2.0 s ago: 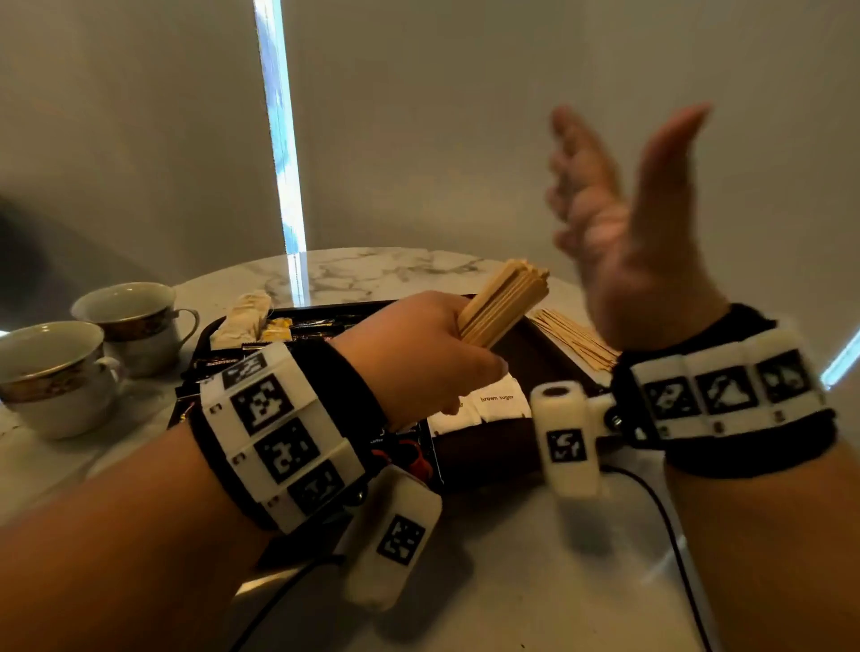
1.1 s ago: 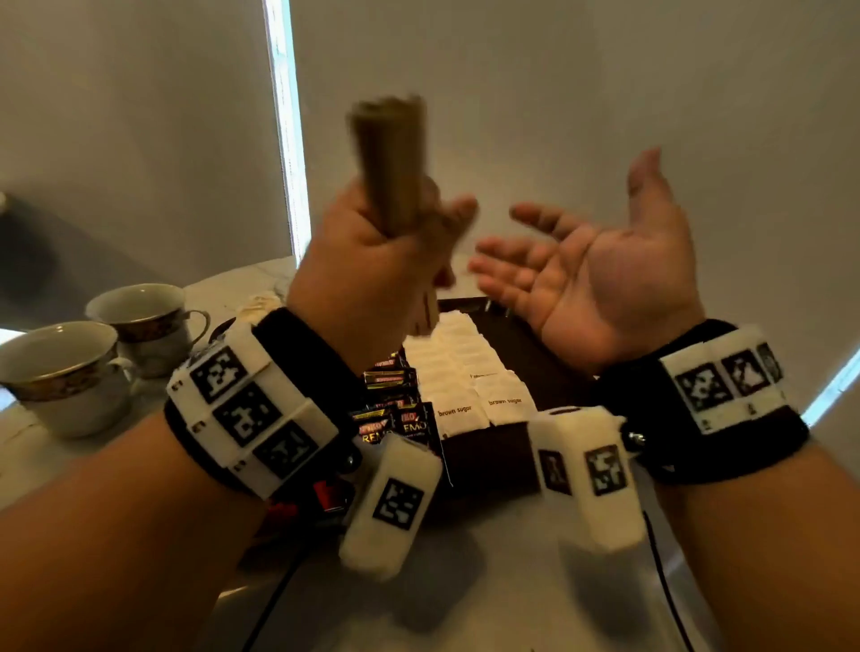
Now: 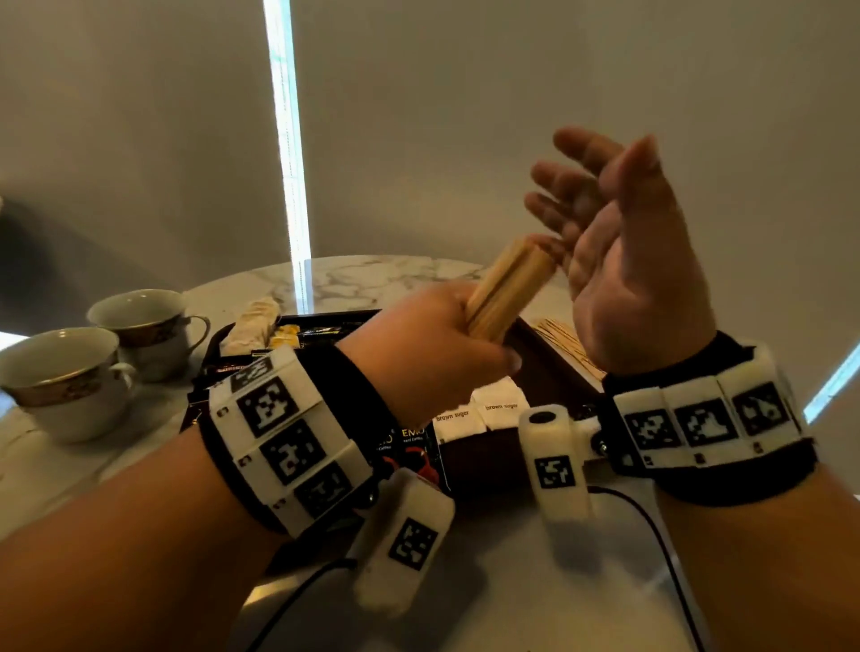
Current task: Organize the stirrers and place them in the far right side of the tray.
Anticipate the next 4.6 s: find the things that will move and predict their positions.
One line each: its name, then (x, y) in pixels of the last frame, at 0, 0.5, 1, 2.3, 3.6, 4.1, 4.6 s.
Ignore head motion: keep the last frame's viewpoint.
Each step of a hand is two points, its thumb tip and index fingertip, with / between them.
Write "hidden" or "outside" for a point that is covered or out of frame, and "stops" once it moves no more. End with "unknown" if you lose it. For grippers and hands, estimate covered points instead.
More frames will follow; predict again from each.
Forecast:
thick bundle of wooden stirrers: (497, 304) (498, 340) (484, 331) (400, 228) (436, 254) (419, 320) (443, 332)
left hand: (526, 357)/(514, 337) (510, 381)/(508, 363) (502, 368)/(497, 348) (472, 209)/(455, 231) (511, 258)/(491, 295) (398, 157)/(398, 205) (391, 188)/(401, 227)
right hand: (662, 111)/(552, 133) (662, 163)/(495, 162) (562, 261)/(419, 224) (517, 229)/(379, 298) (439, 352)/(424, 334) (387, 387)/(387, 365) (405, 367)/(408, 351)

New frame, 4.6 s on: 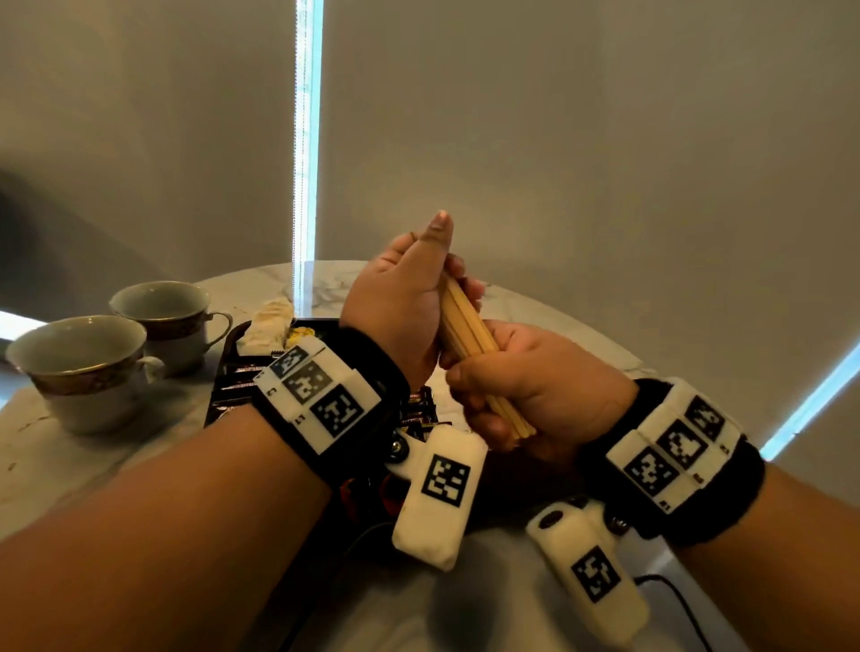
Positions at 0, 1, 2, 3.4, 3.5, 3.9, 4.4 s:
thick bundle of wooden stirrers: (477, 352) (490, 341) (509, 359) stops
thinner bundle of wooden stirrers: (587, 376) (587, 376) (587, 376) (593, 362) (597, 363) (613, 363) (608, 379)
left hand: (448, 213)/(453, 249) (372, 185)/(395, 223) (390, 198)/(409, 237) (392, 200)/(413, 239) (392, 200)/(413, 239) (395, 201)/(418, 241) (398, 206)/(419, 246)
right hand: (448, 385)/(449, 369) (491, 363)/(516, 356) (560, 331)/(584, 342) (594, 391)/(609, 382) (598, 387)/(613, 382) (606, 376)/(615, 379) (602, 397)/(613, 395)

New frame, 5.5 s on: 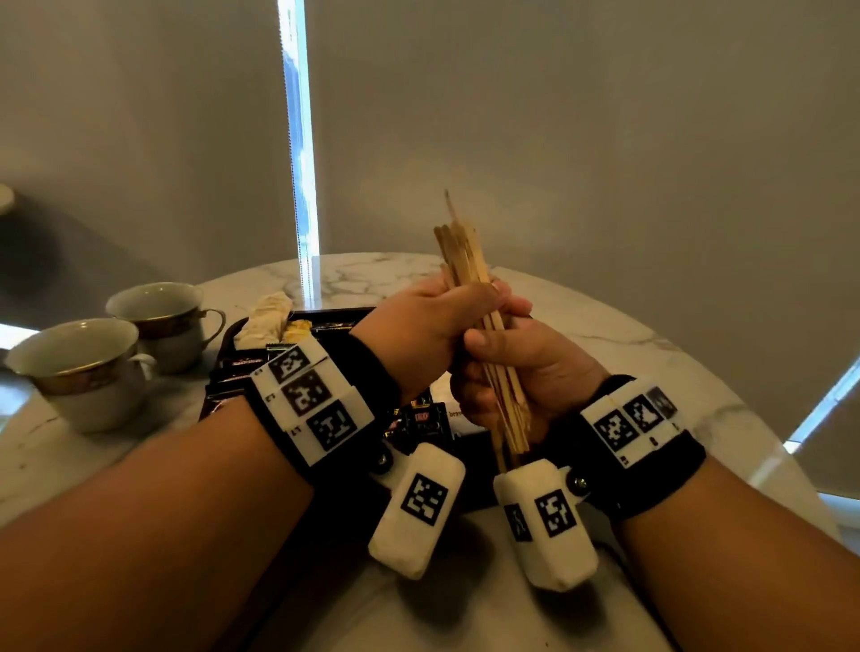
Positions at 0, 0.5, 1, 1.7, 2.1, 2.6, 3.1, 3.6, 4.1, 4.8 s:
thinner bundle of wooden stirrers: (489, 336) (469, 303) (428, 272) (428, 261) (410, 240) (413, 234) (466, 275) (520, 299) (509, 356) (510, 351)
left hand: (500, 285)/(517, 308) (512, 266)/(493, 278) (475, 209)/(445, 254) (475, 206)/(466, 257) (463, 202)/(454, 248) (482, 216)/(464, 259) (531, 286)/(498, 312) (553, 330)/(548, 316) (548, 384)/(524, 375) (554, 385)/(531, 373)
right hand: (463, 338)/(456, 351) (468, 342)/(464, 360) (472, 311)/(448, 345) (555, 258)/(426, 294) (578, 240)/(442, 278) (549, 251)/(448, 299) (568, 209)/(491, 253) (506, 282)/(507, 283) (651, 222)/(472, 241) (622, 243)/(457, 265)

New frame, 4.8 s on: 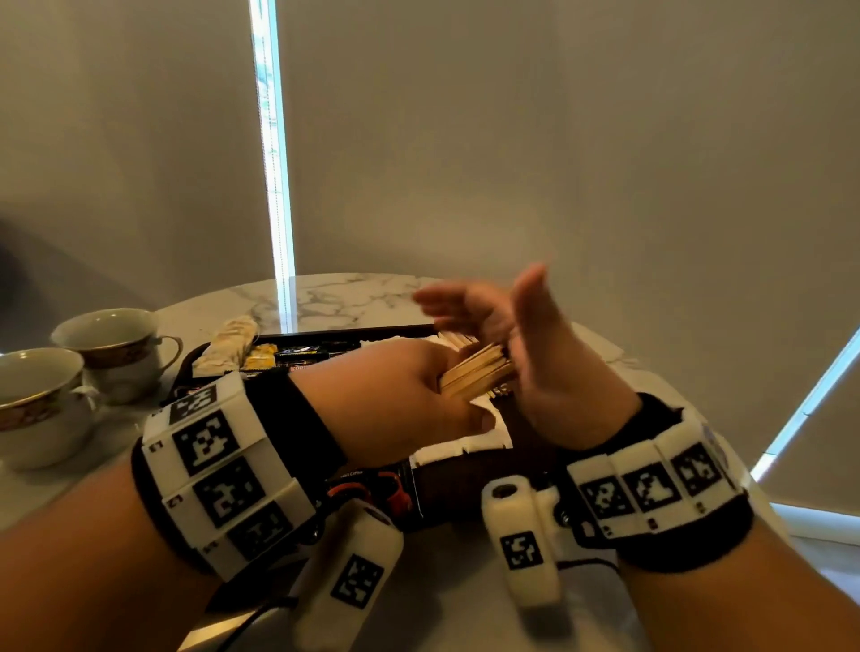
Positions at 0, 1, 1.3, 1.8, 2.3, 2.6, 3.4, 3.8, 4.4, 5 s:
thinner bundle of wooden stirrers: (460, 382) (359, 275) (364, 286) (352, 281) (361, 282) (386, 295) (389, 280) (414, 319) (461, 383) (446, 317)
left hand: (505, 415)/(483, 403) (385, 221)/(384, 254) (392, 231)/(389, 245) (360, 200)/(357, 227) (381, 215)/(372, 241) (416, 242)/(412, 265) (439, 250)/(426, 282) (470, 315)/(452, 329) (497, 405)/(486, 408) (489, 329)/(475, 352)
right hand: (542, 283)/(404, 296) (406, 354)/(381, 341) (408, 347)/(389, 345) (458, 301)/(406, 334) (444, 302)/(384, 331) (452, 288)/(394, 323) (400, 385)/(400, 362) (537, 221)/(477, 268) (520, 289)/(408, 268) (556, 241)/(449, 277)

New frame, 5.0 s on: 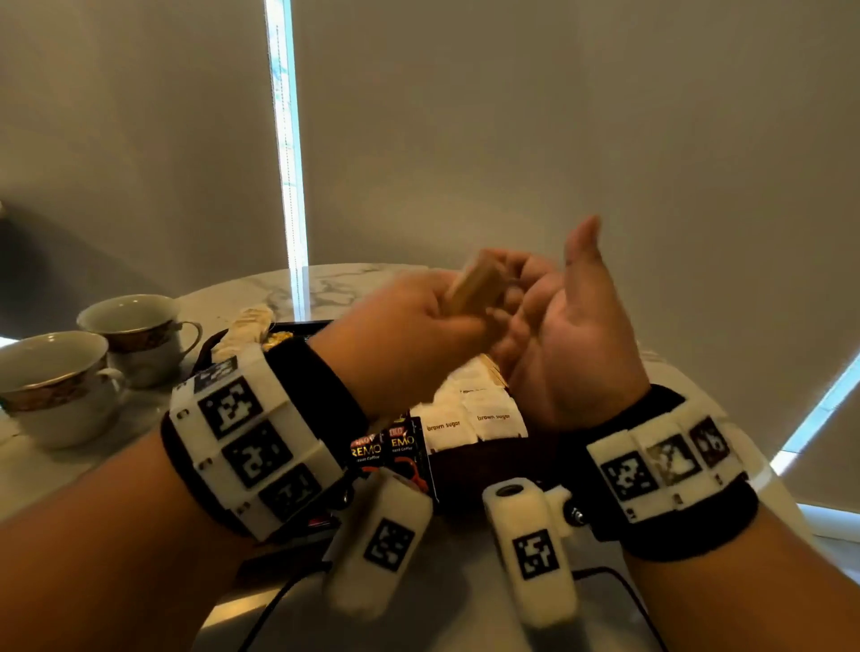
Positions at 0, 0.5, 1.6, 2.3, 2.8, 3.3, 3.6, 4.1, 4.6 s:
thinner bundle of wooden stirrers: (465, 301) (408, 282) (452, 306) (345, 311) (475, 273) (478, 325) (474, 331) (467, 282) (467, 282)
left hand: (508, 313)/(494, 337) (457, 224)/(439, 261) (474, 220)/(440, 200) (408, 207)/(415, 266) (317, 155)/(340, 147) (339, 171)/(367, 163) (343, 181)/(372, 170) (360, 188)/(386, 191) (543, 409)/(559, 433)
right hand: (578, 224)/(466, 262) (512, 267)/(387, 313) (422, 385)/(441, 371) (409, 344)/(406, 355) (509, 311)/(514, 317) (506, 341)/(519, 347) (489, 344)/(515, 342) (510, 327)/(522, 333) (564, 379)/(565, 385)

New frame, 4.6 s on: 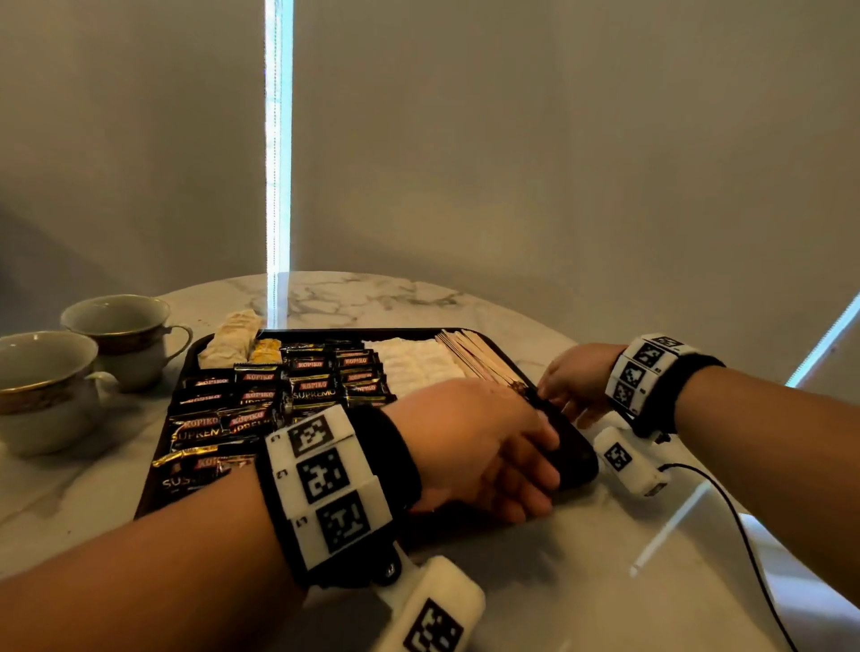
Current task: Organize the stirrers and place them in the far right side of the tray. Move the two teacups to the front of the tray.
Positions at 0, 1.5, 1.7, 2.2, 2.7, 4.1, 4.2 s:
dark tray with sachets: (376, 419) (366, 330) (353, 320) (348, 319) (334, 312) stops
left hand: (539, 426)/(552, 449) (360, 354)/(362, 362) (322, 336)/(322, 343) (311, 340)/(310, 340) (304, 337)/(307, 343) (205, 323)/(227, 337) (182, 338)/(197, 341)
right hand: (543, 396)/(543, 402) (497, 360)/(490, 352) (489, 346)/(479, 337) (474, 370)/(470, 358) (462, 363)/(461, 338) (317, 331)/(322, 337) (256, 343)/(260, 349)

